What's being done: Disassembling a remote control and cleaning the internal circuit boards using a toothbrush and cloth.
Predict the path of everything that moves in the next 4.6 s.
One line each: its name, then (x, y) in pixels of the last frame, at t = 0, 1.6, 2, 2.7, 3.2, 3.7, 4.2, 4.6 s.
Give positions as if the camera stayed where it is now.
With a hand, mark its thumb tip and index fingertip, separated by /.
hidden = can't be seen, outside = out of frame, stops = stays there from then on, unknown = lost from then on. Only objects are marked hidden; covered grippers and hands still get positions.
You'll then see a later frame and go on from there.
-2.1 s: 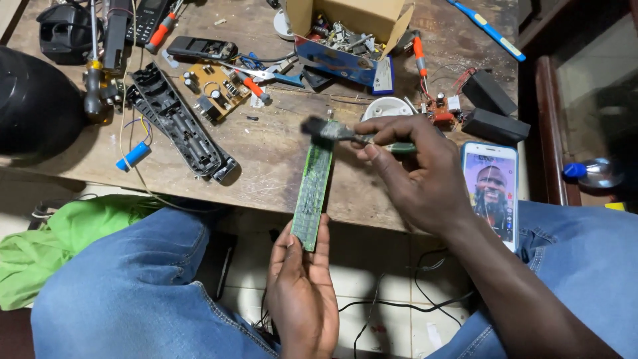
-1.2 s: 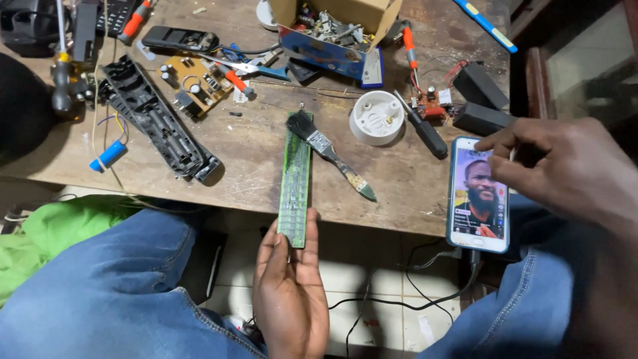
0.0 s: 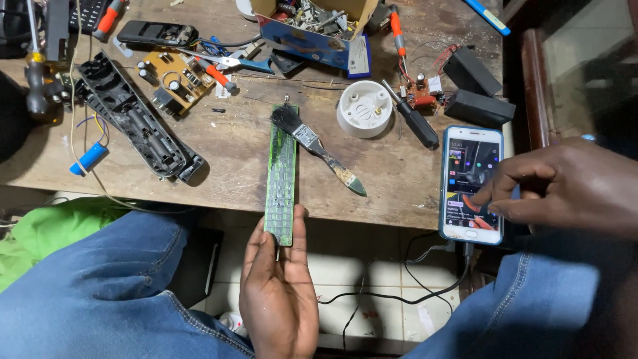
right hand: (482, 184)/(498, 158) (471, 210)/(489, 176) (481, 175)/(494, 149) (471, 194)/(496, 168) (482, 176)/(511, 152) (473, 220)/(499, 162) (474, 202)/(504, 151) (476, 201)/(505, 158)

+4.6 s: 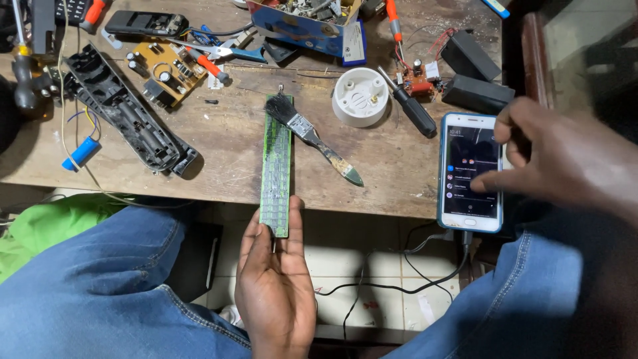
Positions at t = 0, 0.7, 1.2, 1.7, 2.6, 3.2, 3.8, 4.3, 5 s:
long green and brown circuit board: (277, 166) (277, 167) (279, 167) (281, 166) (295, 179) (296, 177) stops
paintbrush with green-tipped handle: (313, 140) (313, 140) (312, 136) (321, 183) (317, 118) (332, 101) (322, 150) (325, 230) (331, 200)
left hand: (258, 230)/(265, 208) (259, 229)/(267, 209) (255, 234)/(273, 213) (266, 233)/(277, 211) (279, 242)/(289, 220) (281, 243)/(291, 220) (282, 240)/(292, 218) (275, 236)/(300, 208) (282, 236)/(297, 209)
right hand: (476, 191)/(506, 147) (415, 165)/(444, 152) (330, 163)/(325, 135) (338, 206)/(330, 186) (320, 114)/(329, 103) (326, 101)/(339, 96) (319, 155)/(327, 149) (323, 237)/(325, 225) (329, 192)/(336, 186)

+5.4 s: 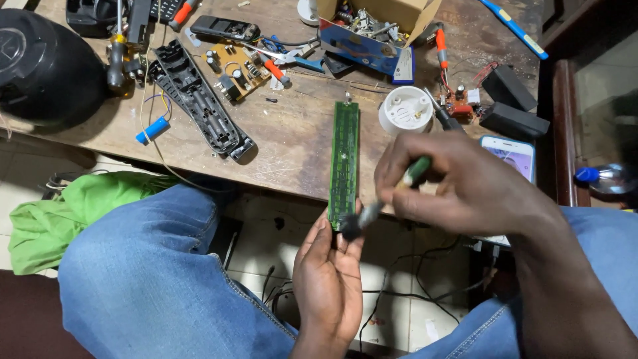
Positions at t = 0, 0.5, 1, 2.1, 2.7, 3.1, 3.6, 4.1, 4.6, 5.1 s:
paintbrush with green-tipped handle: (384, 197) (390, 180) (396, 165) (398, 159) (438, 109) (457, 97) (454, 87) (428, 112) (422, 114) (422, 114)
blue toothbrush: (509, 24) (509, 24) (509, 24) (509, 24) (509, 24) (509, 24) (509, 24) (509, 24) (502, 11) (438, 101)
left hand: (326, 222)/(337, 203) (325, 222)/(337, 203) (325, 222)/(336, 202) (324, 223)/(333, 201) (324, 221)/(333, 201) (324, 221)/(333, 198) (323, 220)/(332, 198) (321, 219)/(332, 198) (317, 212)/(328, 190) (322, 216)/(331, 195)
right hand: (385, 194)/(385, 190) (392, 184)/(396, 180) (393, 172)/(398, 169) (391, 163)/(398, 162) (430, 111)/(450, 108) (454, 88)/(478, 88) (460, 92)/(474, 85) (448, 98)/(458, 98) outside (442, 155)/(434, 149)

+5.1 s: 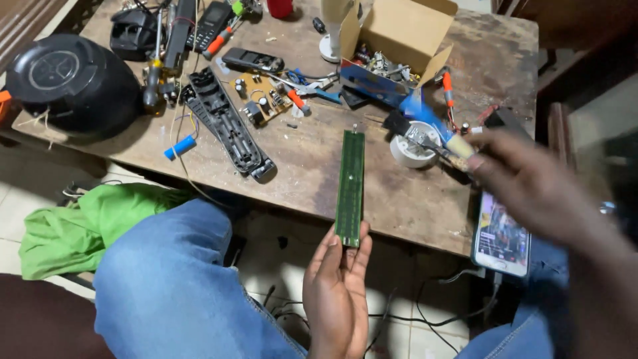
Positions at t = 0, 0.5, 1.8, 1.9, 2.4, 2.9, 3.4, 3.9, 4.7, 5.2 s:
long green and brown circuit board: (351, 186) (345, 187) (338, 182) (338, 183) (340, 183) (342, 173) (343, 171) (351, 170) (355, 189) (349, 192)
blue toothbrush: (451, 140) (380, 190) (384, 180) (381, 208) (383, 229) (372, 233) (385, 229) (387, 230) (399, 167) (385, 177)
left hand: (337, 236)/(344, 217) (330, 238)/(338, 223) (326, 236)/(332, 220) (326, 237)/(333, 220) (323, 236)/(334, 219) (314, 231)/(333, 220) (324, 233)/(337, 220) (329, 230)/(347, 224) (345, 237)/(357, 227) (345, 241)/(347, 230)
right hand: (450, 185)/(442, 179) (404, 208)/(409, 219) (403, 201)/(397, 199) (407, 217)/(406, 224) (408, 233)/(388, 226) (390, 236)/(372, 229) (401, 236)/(382, 229) (404, 235)/(385, 230) (411, 184)/(402, 179) (403, 195)/(411, 210)

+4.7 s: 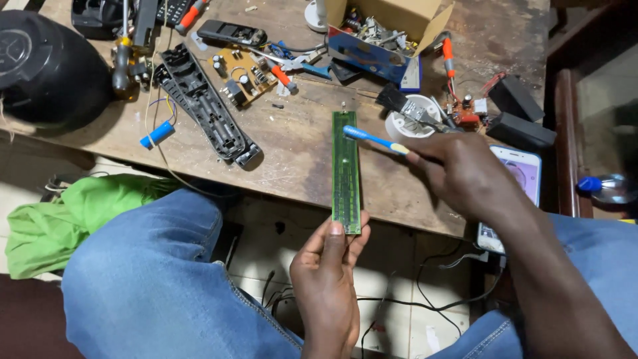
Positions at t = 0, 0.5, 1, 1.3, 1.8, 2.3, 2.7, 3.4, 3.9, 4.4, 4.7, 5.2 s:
long green and brown circuit board: (346, 172) (340, 174) (341, 173) (344, 170) (343, 176) (335, 189) (342, 192) (377, 194) (375, 194) (372, 189) (381, 196) (366, 240)
blue toothbrush: (392, 146) (374, 158) (371, 155) (380, 172) (391, 148) (377, 157) (384, 148) (449, 82) (441, 94) (442, 96) (455, 97) (409, 137)
left hand: (336, 224)/(349, 212) (337, 227)/(340, 215) (332, 226)/(333, 214) (339, 225)/(344, 215) (336, 221)/(331, 221) (324, 231)/(320, 234) (325, 234)/(321, 237) (331, 244)/(331, 241) (328, 242)/(327, 239) (334, 234)/(329, 228) (366, 227)/(335, 198) (350, 217)/(367, 183)
right hand: (407, 164)/(398, 158) (398, 175)/(407, 191) (394, 173)/(405, 186) (403, 185)/(389, 179) (411, 167)/(423, 180) (392, 169)/(401, 187) (395, 165)/(402, 178) (440, 120)/(429, 131) (437, 123)/(460, 154) (437, 132)/(450, 157) (432, 143)/(449, 168) (428, 155)/(401, 172)

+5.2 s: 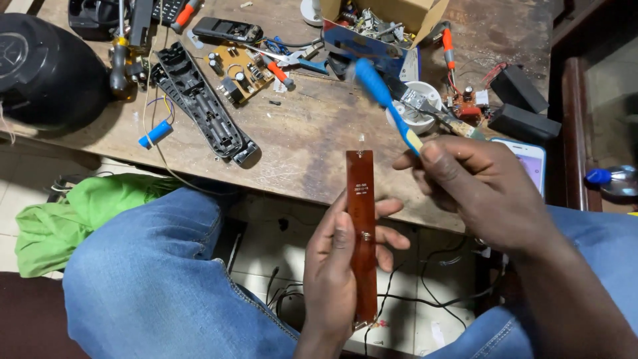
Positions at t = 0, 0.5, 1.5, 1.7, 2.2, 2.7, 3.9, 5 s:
long green and brown circuit board: (363, 237) (349, 240) (343, 235) (341, 200) (337, 99) (331, 127) (335, 125) (303, 119)
blue toothbrush: (405, 132) (397, 166) (393, 191) (408, 145) (412, 121) (451, 98) (392, 143) (563, 59)
left hand: (345, 214)/(364, 180) (320, 208)/(352, 180) (314, 202)/(349, 176) (312, 159)/(357, 140) (313, 25)/(372, 28) (329, 92)/(360, 120) (295, 76)/(364, 126) (267, 64)/(335, 74)
right hand: (424, 150)/(398, 168) (418, 182)/(419, 200) (414, 204)/(408, 213) (431, 160)/(416, 160) (441, 126)/(433, 118) (468, 110)/(449, 125) (414, 145)/(407, 127) (504, 83)/(534, 100)

